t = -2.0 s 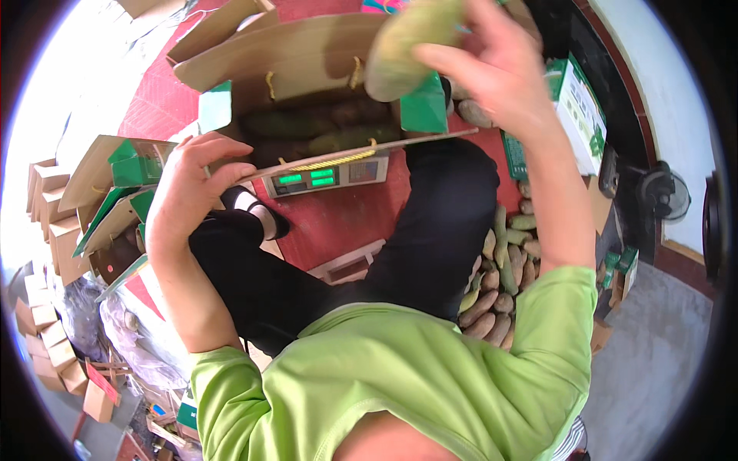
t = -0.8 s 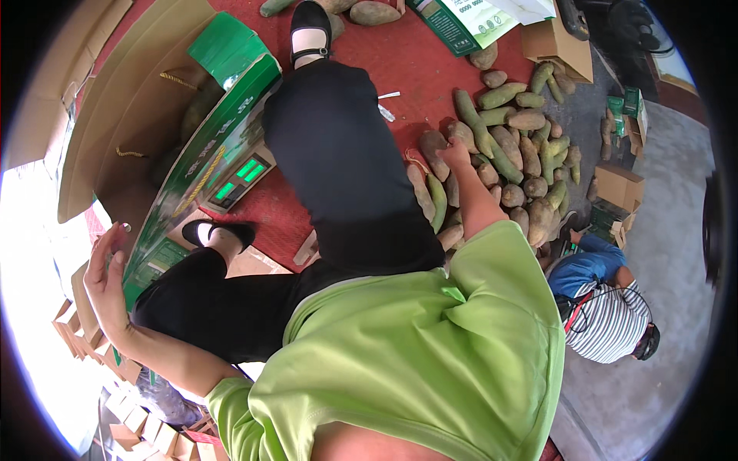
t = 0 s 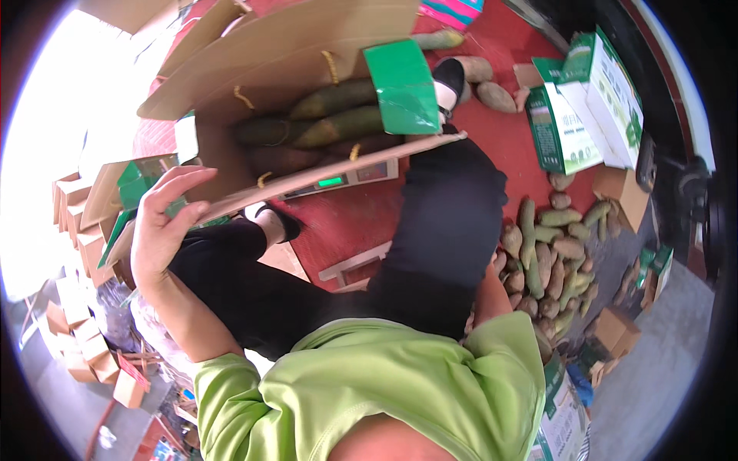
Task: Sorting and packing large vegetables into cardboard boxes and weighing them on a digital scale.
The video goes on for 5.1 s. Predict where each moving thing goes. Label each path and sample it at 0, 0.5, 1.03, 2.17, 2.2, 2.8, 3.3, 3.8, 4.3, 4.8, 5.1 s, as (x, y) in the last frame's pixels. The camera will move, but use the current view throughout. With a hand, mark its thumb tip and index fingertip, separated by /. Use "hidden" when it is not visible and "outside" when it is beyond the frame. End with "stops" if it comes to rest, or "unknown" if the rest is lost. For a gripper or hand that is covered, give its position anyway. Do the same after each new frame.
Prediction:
reddish-brown radish: (495, 212) (541, 130) (270, 61) hidden hidden (279, 159) stops
left hand: (201, 210)/(210, 173) (213, 211)/(213, 160) (213, 206)/(186, 130) (203, 192)/(196, 135) (203, 193)/(195, 136) (208, 213)/(203, 142) (217, 206)/(207, 142) (214, 186)/(209, 133) (200, 176)/(197, 137) stops
right hand: (469, 239)/(488, 225) (523, 146)/(559, 116) (268, 112)/(242, 34) (470, 236)/(474, 226) (467, 235)/(471, 224) (457, 202)/(463, 190) (479, 204)/(485, 195) (509, 222)/(516, 212) (521, 203)/(537, 191) (510, 204)/(524, 189) (510, 202)/(523, 187)

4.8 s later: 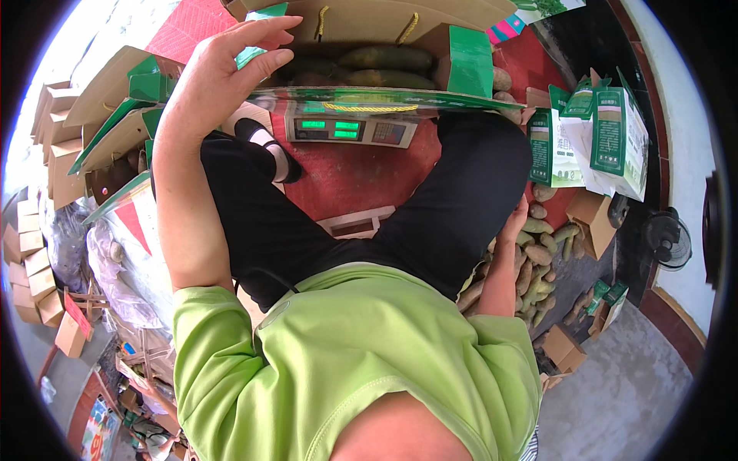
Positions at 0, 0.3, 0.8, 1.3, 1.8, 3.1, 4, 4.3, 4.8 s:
green and white cardboard radish box: (369, 58) (369, 58) (369, 58) (369, 58) (369, 58) (372, 44) (166, 135) (169, 240) (189, 277)
left hand: (286, 54)/(298, 20) (287, 54)/(299, 20) (273, 65)/(289, 27) (279, 66)/(293, 26) (223, 25)/(223, 4) (253, 29)/(263, 53) (110, 198)/(137, 180) (125, 292)/(142, 277) (132, 268)/(147, 264)
right hand: (501, 197)/(515, 188) (501, 196)/(515, 186) (497, 187)/(513, 176) (500, 210)/(507, 202) (536, 159)/(537, 151) (478, 67)/(467, 56) (231, 22)/(237, 36) (181, 167)/(199, 171) (207, 226)/(220, 226)

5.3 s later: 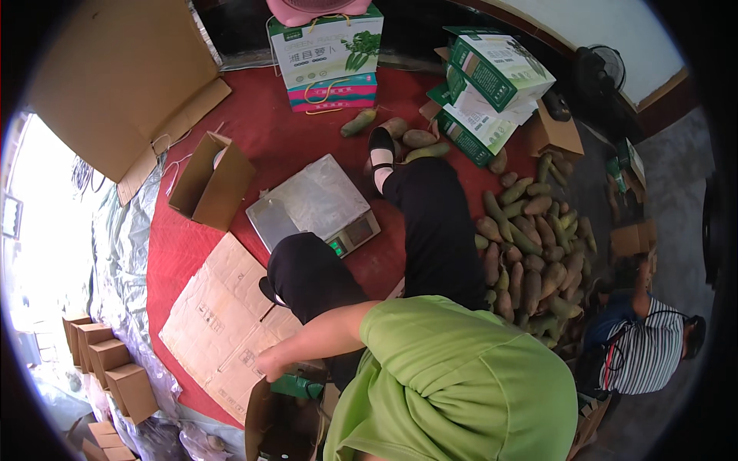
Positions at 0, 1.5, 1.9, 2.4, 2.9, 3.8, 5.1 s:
green and white cardboard radish box: (499, 69) (497, 66) (493, 64) (466, 61) (289, 87) (287, 209) (273, 183)
left hand: (206, 430)/(211, 423) (285, 211)/(288, 198) (295, 208)/(298, 194) (287, 206)/(285, 191) (192, 225)/(212, 196) (237, 222)/(253, 215) (201, 250)/(187, 237)
right hand: (273, 376)/(275, 372) (511, 83)/(507, 102) (510, 93)/(507, 102) (517, 134)/(502, 122) (470, 102)/(426, 88) (307, 178)/(295, 168) (312, 186)/(312, 187)

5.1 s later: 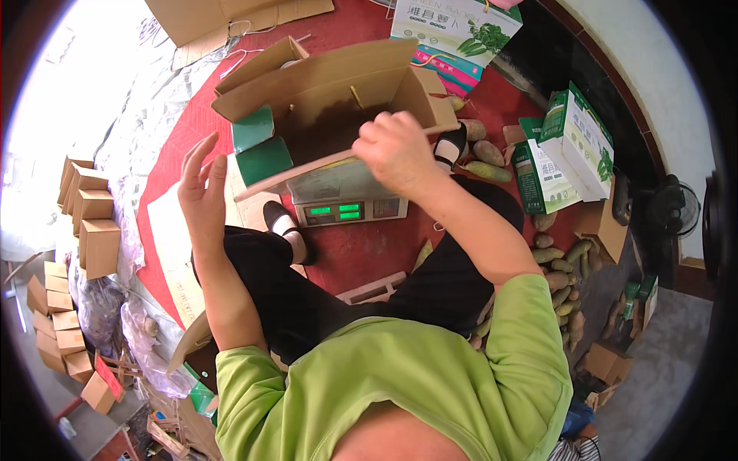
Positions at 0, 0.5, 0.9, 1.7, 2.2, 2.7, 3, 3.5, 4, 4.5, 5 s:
green and white cardboard radish box: (334, 121) (345, 130) (347, 131) (333, 132) (345, 135) (330, 142) (348, 141) (348, 141) (351, 143) (343, 149) (350, 145)
long green radish: (479, 270) (479, 270) (479, 270) (479, 270) (479, 270) (479, 270) (479, 270) (476, 270) (479, 282) (502, 239) (539, 145)
left hand: (222, 155)/(215, 135) (267, 156)/(269, 142) (310, 165)/(306, 160) (219, 158)/(226, 133) (247, 165)/(241, 133) (253, 173)/(250, 139) (245, 171)/(245, 142) (241, 171)/(243, 143) (252, 189)/(254, 151) (270, 193)/(264, 153) (278, 189)/(270, 135)
right hand: (374, 148)/(373, 150) (365, 171)/(363, 171) (362, 176)/(360, 176) (365, 167)/(361, 166) (372, 172)/(372, 172) (390, 150)/(388, 142) (507, 142)/(503, 132) (457, 249)/(463, 241) (450, 266)/(455, 257) (473, 254)/(479, 246) (561, 156)/(576, 136)

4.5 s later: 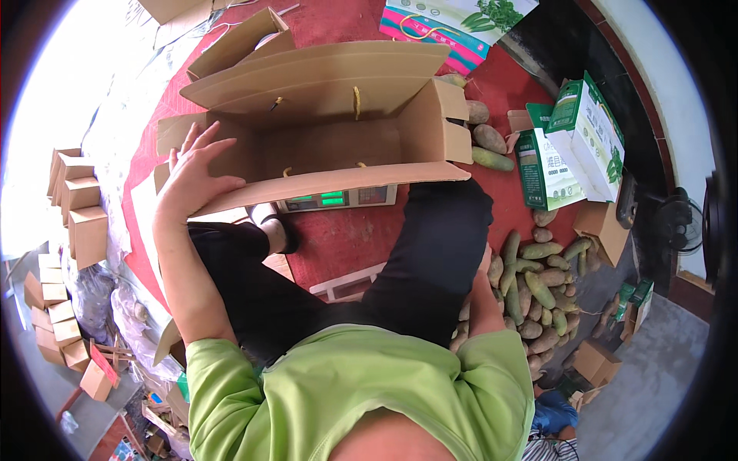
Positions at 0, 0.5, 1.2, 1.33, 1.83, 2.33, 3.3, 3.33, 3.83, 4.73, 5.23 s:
green and white cardboard radish box: (323, 133) (331, 128) (316, 122) (315, 124) (330, 115) (331, 120) (331, 126) (332, 125) (328, 127) (326, 114) (331, 117)
long green radish: (497, 241) (554, 148) hidden hidden hidden hidden (349, 144) stops
large brown radish: hidden hidden hidden hidden hidden hidden hidden hidden (487, 84) (378, 121) (378, 121)
brown radish: hidden hidden hidden hidden hidden (482, 216) (482, 216) (482, 216) (482, 216) (482, 216) (466, 204)
left hand: (237, 187)/(231, 141) (245, 182)/(237, 121) (238, 171)/(238, 108) (232, 169)/(234, 109) (226, 163)/(235, 109) (229, 167)/(236, 111) (246, 184)/(238, 117) (247, 184)/(239, 117) (250, 183)/(240, 115) (228, 170)/(232, 110) (227, 179)/(231, 113)
right hand: (467, 247)/(474, 238) (579, 166)/(599, 144) (364, 124)/(357, 108) (417, 91)/(410, 70) (450, 240)/(453, 237) (434, 270)/(445, 263) (468, 252)/(479, 245) (471, 248)/(483, 241) (482, 113)/(517, 56) (502, 171)/(506, 165) (455, 212)/(467, 218)

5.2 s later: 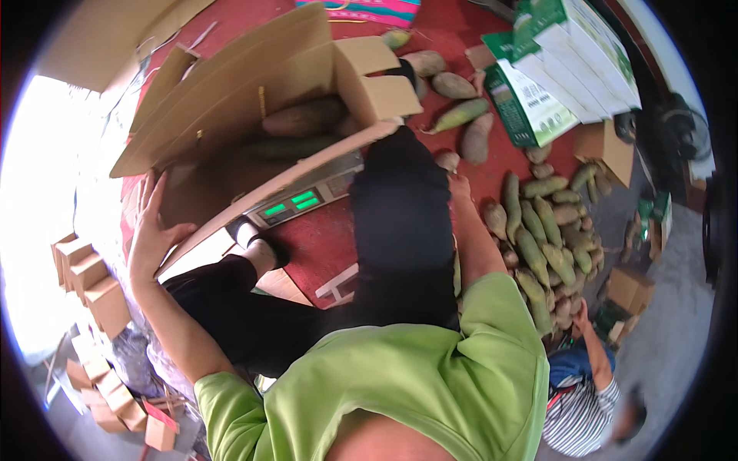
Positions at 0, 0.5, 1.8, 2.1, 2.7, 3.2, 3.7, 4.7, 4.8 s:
green and white cardboard radish box: (259, 133) (254, 143) (251, 141) (250, 146) (253, 136) (250, 145) (276, 127) (244, 138) (241, 142)
brown radish: (446, 163) hidden hidden hidden hidden (231, 176) (231, 176) hidden hidden
brown radish: hidden hidden hidden (437, 213) (436, 169) (455, 160) (473, 152) (202, 186) (225, 186)
left hand: (185, 232)/(164, 172) (197, 232)/(166, 172) (198, 217)/(167, 160) (191, 216)/(166, 161) (184, 225)/(163, 169) (195, 233)/(164, 172) (204, 233)/(168, 176) (206, 222)/(172, 162) (204, 220)/(171, 160)
right hand: (438, 173)/(454, 174) (440, 160)/(457, 147) (230, 171)/(201, 155) (266, 99)/(244, 67) (433, 172)/(448, 161) (426, 158)/(452, 168) (497, 191)/(523, 170) (224, 170)/(181, 153) (204, 160)/(173, 133)

